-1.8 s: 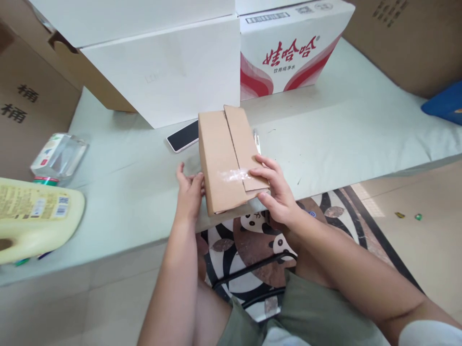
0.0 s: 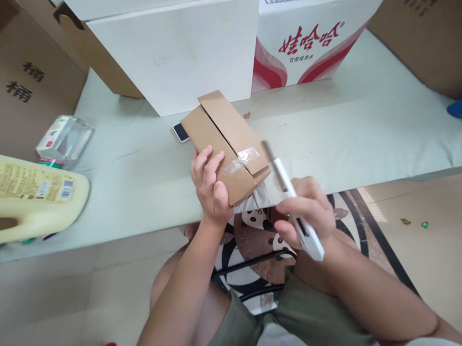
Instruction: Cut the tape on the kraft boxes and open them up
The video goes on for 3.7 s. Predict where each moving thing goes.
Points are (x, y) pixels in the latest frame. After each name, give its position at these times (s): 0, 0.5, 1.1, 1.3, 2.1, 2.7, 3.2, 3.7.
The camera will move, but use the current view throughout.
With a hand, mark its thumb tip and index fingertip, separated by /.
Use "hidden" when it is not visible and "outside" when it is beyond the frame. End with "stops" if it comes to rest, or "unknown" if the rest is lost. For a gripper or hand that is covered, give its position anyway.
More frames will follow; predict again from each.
small kraft cardboard box: (225, 149) (228, 147) (226, 149) (227, 148) (232, 145) (239, 148) (233, 149) (221, 145)
white utility knife: (295, 205) (276, 215) (277, 214) (282, 213) (281, 204) (320, 226) (287, 165) (289, 157)
left hand: (218, 184)/(225, 154) (218, 183)/(225, 155) (216, 183)/(223, 156) (216, 182)/(225, 155) (224, 180)/(233, 157) (223, 184)/(233, 157) (215, 183)/(223, 157) (169, 169)/(179, 157)
right hand: (276, 217)/(273, 208) (269, 218)/(258, 217) (268, 219)/(255, 219) (270, 213)/(257, 215) (265, 197)/(253, 200) (304, 210)/(292, 214) (268, 177)/(277, 155) unknown

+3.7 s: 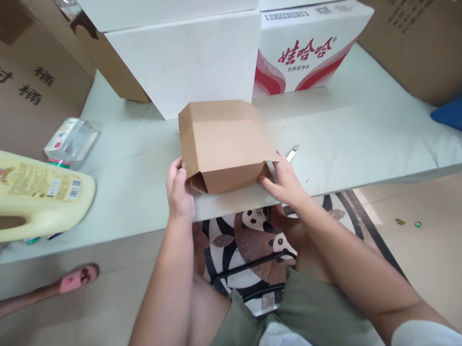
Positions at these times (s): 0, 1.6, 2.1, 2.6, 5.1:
small kraft cardboard box: (226, 146) (235, 164) (222, 171) (214, 160) hidden
left hand: (178, 167)/(185, 157) (188, 164)/(184, 166) (176, 165)/(174, 170) (154, 166)/(158, 155) (93, 190)/(99, 191)

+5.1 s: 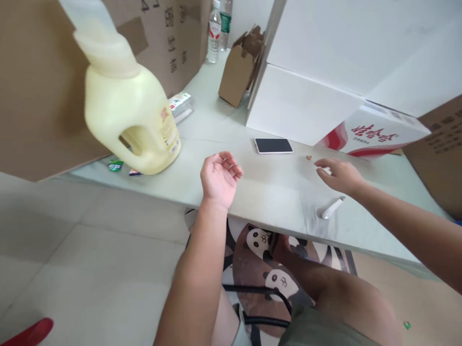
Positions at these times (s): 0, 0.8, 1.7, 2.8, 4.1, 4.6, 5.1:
small kraft cardboard box: (238, 73) (236, 75) (297, 174) (310, 180) (310, 182) (305, 183) (303, 186)
left hand: (218, 153)/(227, 156) (205, 155)/(204, 166) (274, 154)/(274, 143) (293, 166)/(288, 154) (294, 163)/(288, 176) (294, 165)/(283, 166) (293, 172)/(292, 155)
right hand: (318, 170)/(314, 167) (221, 71)/(229, 67) (348, 205)/(349, 198) (362, 207)/(349, 186) (375, 227)/(383, 187) (356, 209)/(345, 195) (356, 209)/(351, 197)

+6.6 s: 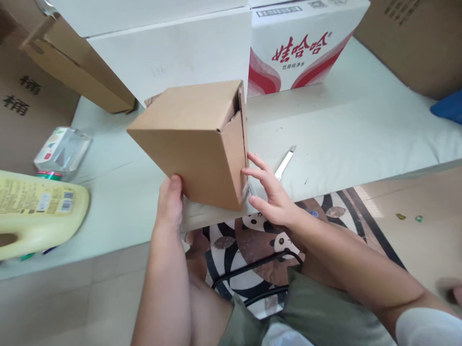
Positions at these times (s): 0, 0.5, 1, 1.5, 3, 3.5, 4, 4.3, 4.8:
small kraft cardboard box: (196, 144) (225, 161) (213, 182) (204, 182) (214, 173) (215, 172) (213, 172) (211, 170) (205, 164)
white utility knife: (284, 163) (284, 163) (284, 163) (284, 165) hidden hidden hidden (279, 152) (276, 155)
right hand: (245, 200)/(237, 173) (251, 206)/(235, 179) (243, 216)/(222, 196) (267, 177)/(271, 170) unknown

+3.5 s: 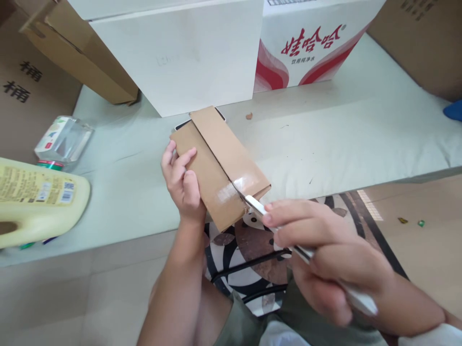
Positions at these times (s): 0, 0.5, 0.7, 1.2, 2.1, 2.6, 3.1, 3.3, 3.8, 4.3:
small kraft cardboard box: (219, 167) (217, 166) (214, 165) (209, 158) (224, 154) (229, 180) (206, 149) (207, 139) (418, 123) (399, 13)
left hand: (187, 171)/(194, 151) (187, 169)/(192, 151) (185, 170)/(189, 151) (144, 163)/(167, 167) (167, 164)/(173, 159) unknown

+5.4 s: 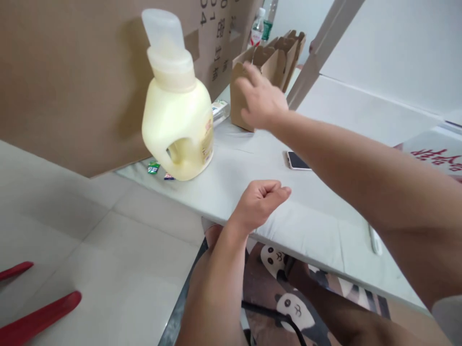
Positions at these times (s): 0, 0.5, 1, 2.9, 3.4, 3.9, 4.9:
small kraft cardboard box: (254, 86) (279, 113) (352, 211) (358, 229) (357, 226) (350, 220) (332, 183)
left hand: (304, 188)/(262, 201) (268, 168)/(250, 190) (343, 193)/(333, 178) (344, 195)/(348, 191) (343, 193)/(351, 190) (333, 187)/(335, 182) (311, 178)/(301, 177)
right hand: (240, 108)/(239, 86) (310, 130)/(306, 130) (411, 255)/(456, 236) unknown

